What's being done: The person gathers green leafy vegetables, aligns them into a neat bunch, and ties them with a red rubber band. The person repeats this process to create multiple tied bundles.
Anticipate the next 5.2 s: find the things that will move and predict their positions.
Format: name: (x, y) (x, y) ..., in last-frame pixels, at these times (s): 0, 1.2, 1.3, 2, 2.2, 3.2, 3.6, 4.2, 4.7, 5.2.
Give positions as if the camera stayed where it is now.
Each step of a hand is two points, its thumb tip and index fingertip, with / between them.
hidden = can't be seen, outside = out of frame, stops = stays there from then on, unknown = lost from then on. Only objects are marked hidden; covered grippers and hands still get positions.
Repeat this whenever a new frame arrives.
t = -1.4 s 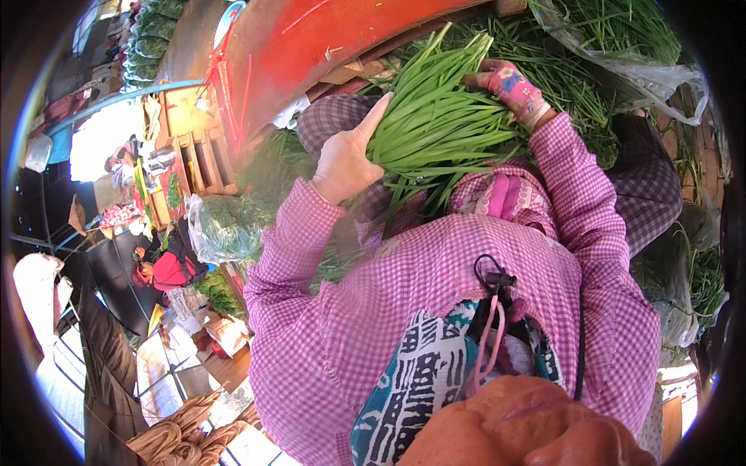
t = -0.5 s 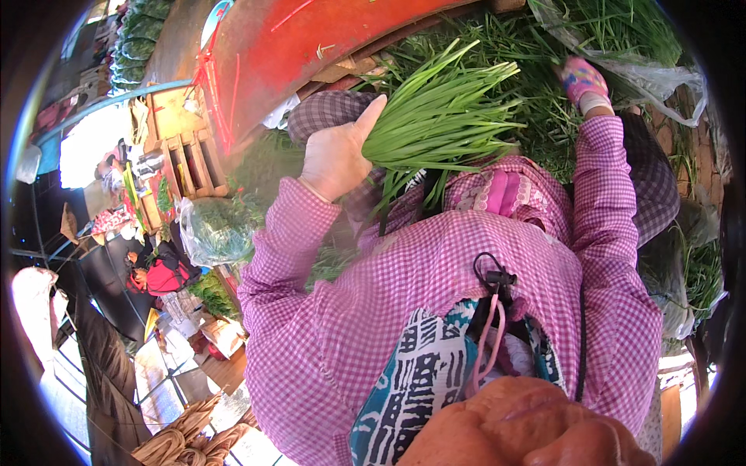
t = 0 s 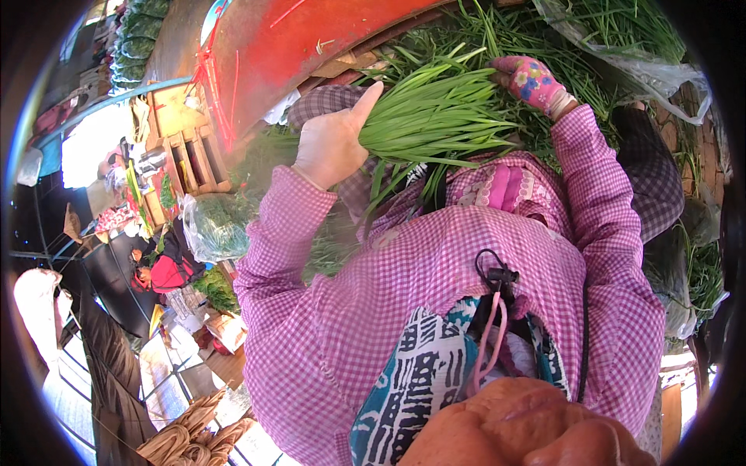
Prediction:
bunch of green garlic chives: (427, 119) (413, 90) (406, 87) (405, 93) (406, 102) (411, 105) (397, 98) (377, 97) (370, 96) (360, 99)
left hand: (361, 141)/(377, 83) (339, 150)/(354, 89) (339, 151)/(349, 94) (347, 163)/(356, 104) (344, 167)/(355, 113) (349, 162)/(355, 115) (340, 166)/(347, 125) (337, 170)/(344, 142) (334, 170)/(340, 150) (334, 178)/(338, 158)
right hand: (492, 80)/(488, 66) (546, 37)/(539, 24) (574, 25)/(569, 10) (488, 39)/(491, 29) (511, 40)/(509, 29) (511, 23)/(511, 18) (492, 53)/(497, 27) (515, 7)/outside (514, 20)/(508, 13) (489, 56)/(475, 39)

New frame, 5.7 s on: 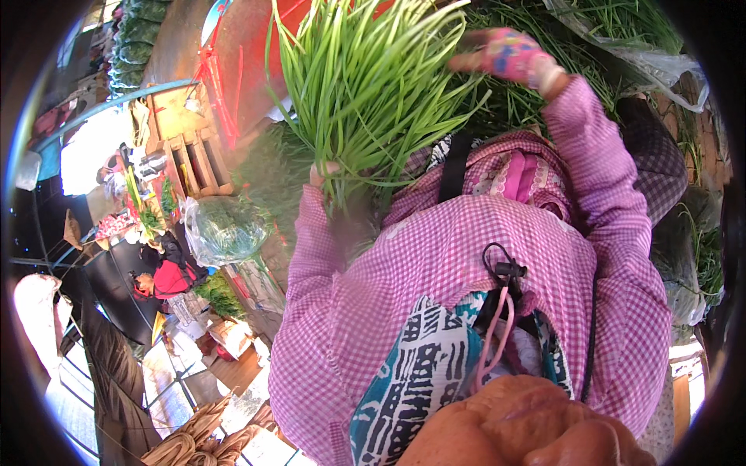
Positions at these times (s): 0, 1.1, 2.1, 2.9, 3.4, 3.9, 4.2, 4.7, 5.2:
bunch of green garlic chives: (359, 98) (358, 105) (355, 108) (368, 107) (373, 98) (382, 102) (375, 103) (389, 107) (390, 107)
left hand: (338, 172)/(342, 151) (335, 179)/(338, 155) (335, 185)/(337, 160) (344, 174)/(348, 150) (351, 171)/(352, 143) (344, 169)/(348, 136) (341, 174)/(345, 138) (342, 176)/(351, 142) (344, 168)/(352, 130)
right hand: (462, 64)/(466, 40) (472, 49)/(466, 39) (534, 86)/(539, 74) (462, 79)/(454, 62) (421, 103)/(432, 109) (555, 51)/(549, 31) (465, 40)/(448, 23) (481, 49)/(468, 22) (457, 93)/(455, 87)

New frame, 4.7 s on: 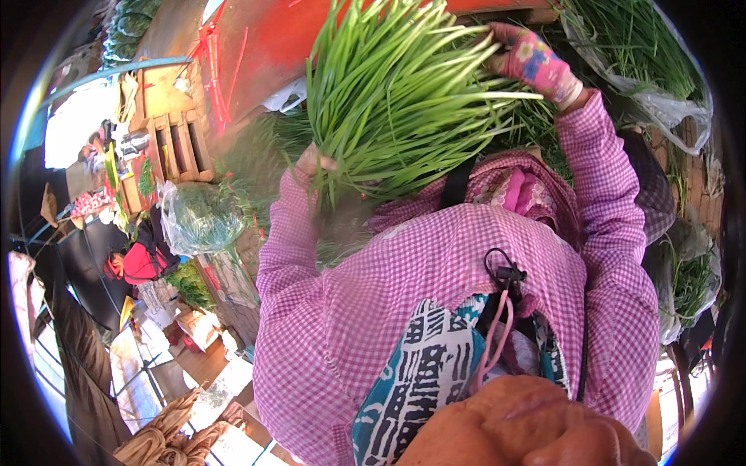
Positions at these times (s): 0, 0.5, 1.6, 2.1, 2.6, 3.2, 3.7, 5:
bunch of green garlic chives: (390, 107) (394, 108) (415, 115) (414, 116) (415, 117) (419, 117) stops
left hand: (335, 171)/(348, 137) (341, 162)/(353, 126) (342, 178)/(362, 126) (350, 176)/(369, 128) (347, 174)/(370, 133) (342, 176)/(366, 132) (353, 175)/(372, 138) (344, 178)/(368, 136)
right hand: (496, 65)/(486, 37) (466, 103)/(462, 97) (555, 56)/(550, 51) (464, 72)/(475, 66) (501, 69)/(486, 60) (481, 37)/(474, 18) (518, 53)/(522, 45) (521, 64)/(519, 34)

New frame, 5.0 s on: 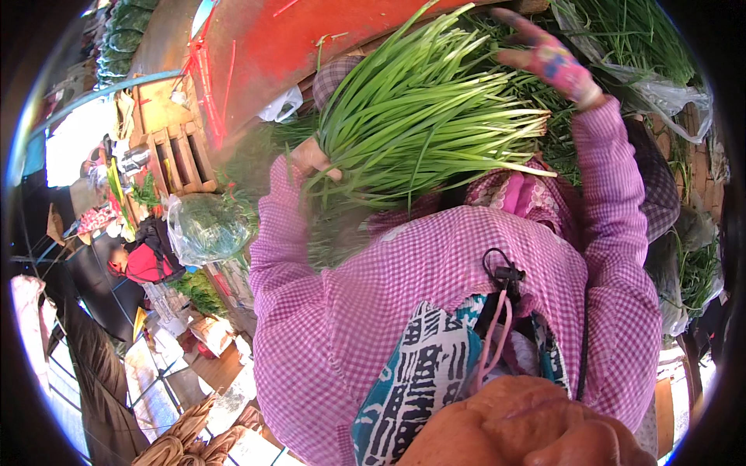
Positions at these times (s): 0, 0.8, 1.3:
right hand: (506, 57)/(502, 25) (492, 26)/(492, 19) (452, 35)/(445, 40)

